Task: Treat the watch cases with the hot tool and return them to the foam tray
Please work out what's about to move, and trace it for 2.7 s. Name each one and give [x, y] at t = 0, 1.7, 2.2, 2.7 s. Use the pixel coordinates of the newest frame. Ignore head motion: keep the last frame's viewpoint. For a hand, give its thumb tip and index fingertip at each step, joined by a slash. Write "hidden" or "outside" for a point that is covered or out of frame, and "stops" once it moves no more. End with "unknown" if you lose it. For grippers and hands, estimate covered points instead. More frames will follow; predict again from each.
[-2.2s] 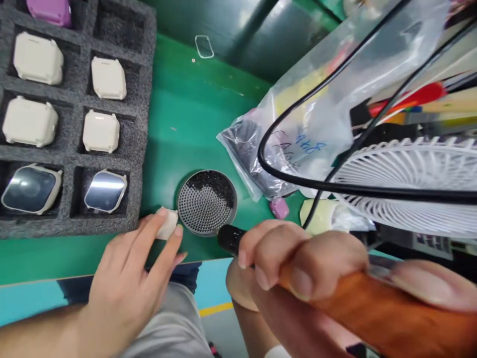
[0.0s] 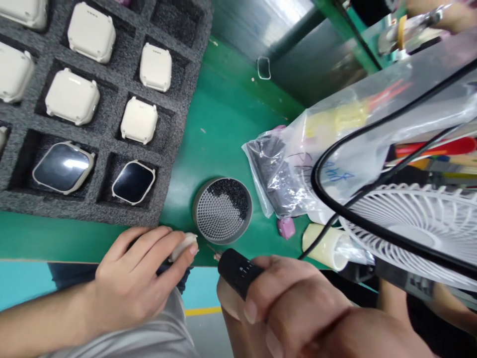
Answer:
orange and black corded tool: [272, 303] [229, 276] [252, 281] [270, 285]
left hand: [174, 260]/[196, 247] [182, 263]/[193, 243] [179, 271]/[195, 250] [186, 273]/[197, 253]

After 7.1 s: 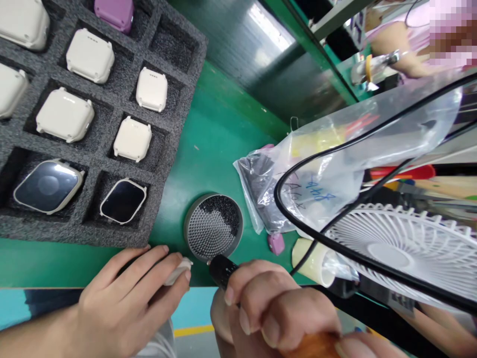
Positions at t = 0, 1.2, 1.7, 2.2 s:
orange and black corded tool: [279, 326] hidden [227, 309] outside

